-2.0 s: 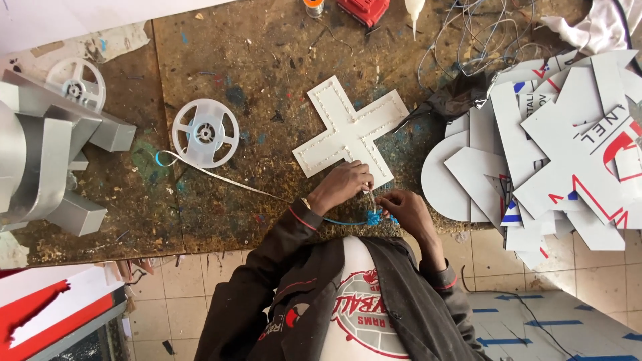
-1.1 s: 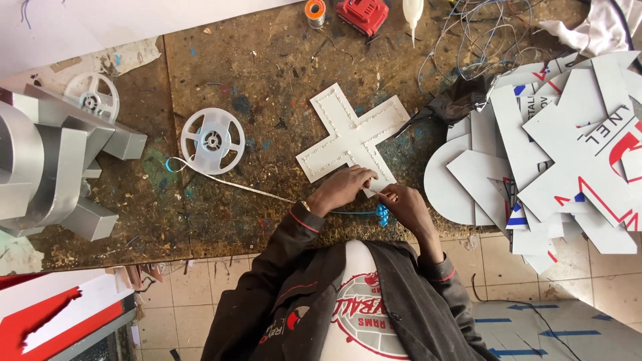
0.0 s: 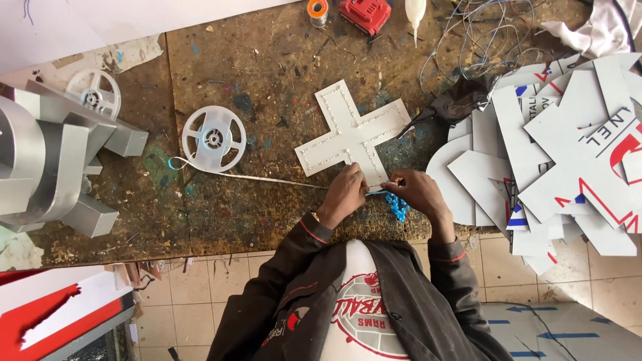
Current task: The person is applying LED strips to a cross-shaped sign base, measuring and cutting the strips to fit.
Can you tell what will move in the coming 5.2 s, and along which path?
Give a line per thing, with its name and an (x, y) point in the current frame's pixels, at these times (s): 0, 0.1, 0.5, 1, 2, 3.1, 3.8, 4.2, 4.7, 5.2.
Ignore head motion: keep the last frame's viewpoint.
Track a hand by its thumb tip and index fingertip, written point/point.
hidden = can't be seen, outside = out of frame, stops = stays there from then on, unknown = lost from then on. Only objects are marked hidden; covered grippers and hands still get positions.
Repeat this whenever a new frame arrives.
left hand: (366, 188)/(361, 189) (366, 188)/(359, 189) (366, 185)/(359, 185) (366, 188)/(363, 189) (360, 195)/(366, 184) (380, 212)/(376, 185) outside outside outside outside
right hand: (380, 185)/(390, 188) (381, 185)/(391, 187) (381, 179)/(392, 182) (380, 177)/(392, 182) (379, 171)/(391, 174) (397, 203)/(405, 189) outside outside outside outside/(639, 171)

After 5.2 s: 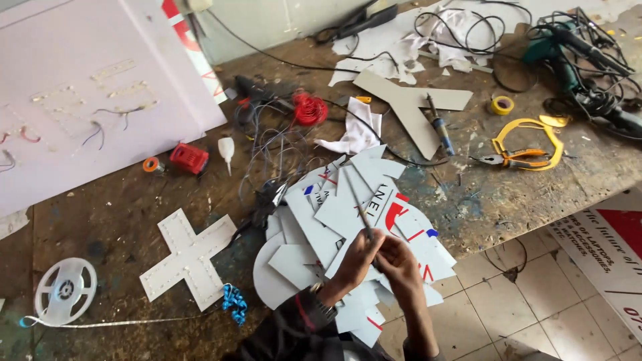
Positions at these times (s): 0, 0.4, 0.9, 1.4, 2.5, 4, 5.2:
black-handled scissors: (368, 231) (281, 285) (209, 332) (213, 344) (215, 330) (229, 327) (229, 325)
left hand: (381, 234)/(383, 235) (285, 318)/(295, 302) (198, 303)/(197, 300) (212, 299)/(208, 299) (209, 298)/(206, 299) (231, 283)/(230, 282) (228, 283)/(229, 283)
right hand: (373, 253)/(377, 237) (297, 329)/(292, 314) outside/(216, 358) outside outside/(224, 349) (217, 360)/(243, 357) outside/(242, 356)

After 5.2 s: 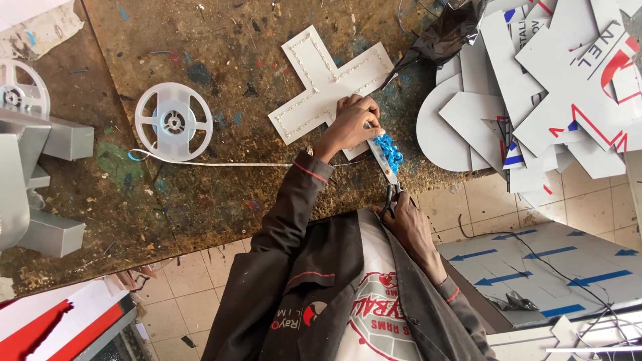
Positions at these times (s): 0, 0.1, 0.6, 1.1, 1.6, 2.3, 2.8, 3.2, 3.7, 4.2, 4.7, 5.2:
black-handled scissors: (389, 175) (389, 176) (390, 176) (391, 176) (391, 176) (391, 176) (400, 178) (418, 159) (406, 117) (409, 114) (412, 99) (419, 103)
left hand: (379, 132)/(375, 133) (379, 132)/(375, 132) (380, 131)/(375, 132) (380, 132)/(375, 132) (380, 132)/(376, 132) (381, 129)/(377, 129) (385, 103)/(385, 105) (377, 158)/(373, 139) (362, 138)/(359, 129) (364, 106)/(341, 83) (391, 90)/(375, 59) (385, 69)/(365, 45)
right hand: (374, 210)/(395, 205) (373, 207)/(395, 206) (375, 207)/(397, 206) (380, 209)/(398, 206) (380, 207)/(398, 206) (381, 208)/(397, 207) (398, 220)/(395, 219) (413, 192)/(403, 189) (392, 138)/(392, 151) (396, 137)/(398, 148) (395, 119)/(397, 139) (397, 124)/(401, 143)

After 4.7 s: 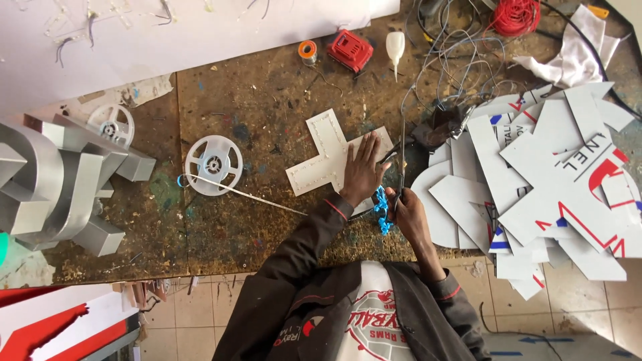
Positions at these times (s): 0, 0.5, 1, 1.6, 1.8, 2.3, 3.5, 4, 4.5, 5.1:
white cross base with LED strips: (340, 161) (340, 160) (336, 161) (320, 168) (319, 166) (277, 109) stops
black-handled scissors: (402, 172) (409, 176) (407, 138) stops
left hand: (391, 163)/(380, 137) (388, 146)/(373, 125) (325, 152)/(338, 133) (286, 181)/(290, 146) (285, 181)/(285, 145) (266, 151)/(242, 129) (293, 142)/(259, 133) (296, 159)/(269, 149) (299, 175)/(307, 141) (369, 194)/(367, 191)
right hand: (387, 187)/(390, 204) (390, 192)/(394, 208) (401, 168)/(410, 156) (350, 197)/(360, 161) (352, 190)/(356, 151) (309, 158)/(332, 131) (317, 137)/(319, 118) (309, 162)/(309, 157) (300, 170)/(301, 160) (367, 215)/(373, 210)

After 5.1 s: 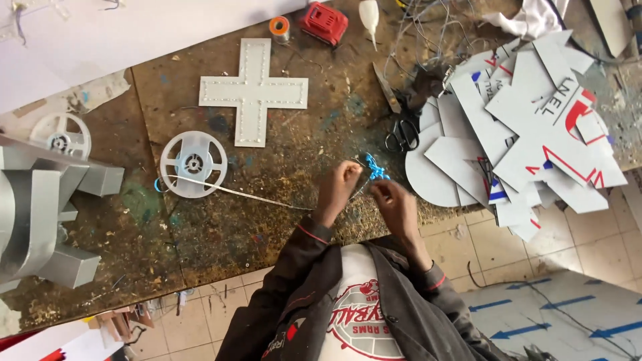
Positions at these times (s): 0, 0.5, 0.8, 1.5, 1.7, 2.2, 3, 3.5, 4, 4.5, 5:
curled blue backing tape: (376, 169) (383, 182) (388, 154) (407, 149) (407, 149) (407, 149) (407, 149) (384, 148) (143, 102) (240, 121) (240, 121)
white LED strip: (266, 200) (270, 205) (270, 209) (278, 204) (275, 203) (277, 196) (265, 218) (259, 212) (259, 220) (260, 211) (264, 211)
left hand: (362, 170)/(360, 168) (363, 184)/(365, 188) (339, 175)/(348, 173) (351, 175)/(361, 179) (353, 169)/(364, 179) (350, 186)/(364, 188) (348, 195)/(352, 187) (356, 184)/(358, 182) (334, 179)/(338, 183) (334, 170)/(340, 159) (350, 171)/(356, 160)
right hand: (365, 189)/(370, 184) (376, 159)/(383, 168) (402, 127)/(406, 141) (357, 176)/(340, 163) (359, 169)/(360, 175) (434, 81)/(423, 84) (376, 99)/(379, 98) (383, 136)/(386, 136) (140, 75)/(115, 44) (335, 124)/(329, 112) (357, 169)/(354, 162)

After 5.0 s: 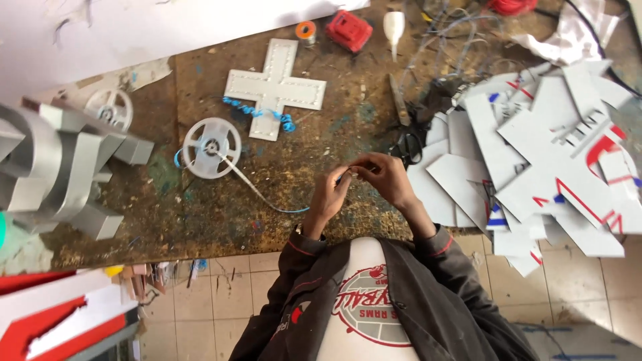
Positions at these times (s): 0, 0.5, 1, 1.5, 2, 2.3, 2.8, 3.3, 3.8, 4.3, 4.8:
white LED strip: (261, 196) (288, 187) (285, 186) (275, 175) (179, 157) (218, 172) (211, 165) (204, 165) (209, 150) (194, 142) (174, 148)
cross panel with red and black print: (564, 165) (564, 165) (564, 165) (564, 165) (568, 164) (556, 156) (448, 96) (307, 144) (309, 162) (305, 157) (287, 143)
left hand: (347, 171)/(356, 161) (370, 170)/(374, 189) (348, 154)/(354, 155) (229, 166)/(254, 144) (198, 133)/(199, 133) (204, 133)/(208, 127) (186, 129)/(177, 114) (186, 132)/(188, 123) (202, 136)/(203, 137) (197, 140)/(199, 140) (220, 160)/(278, 157)
right hand: (352, 169)/(351, 162) (369, 176)/(375, 176) (367, 200)/(368, 196) (420, 176)/(425, 160) (509, 176)/(553, 184) (563, 165)/(547, 172) (428, 156)/(470, 116) (319, 187)/(334, 139) (318, 200)/(330, 156) (314, 197)/(326, 154) (321, 188)/(316, 147)

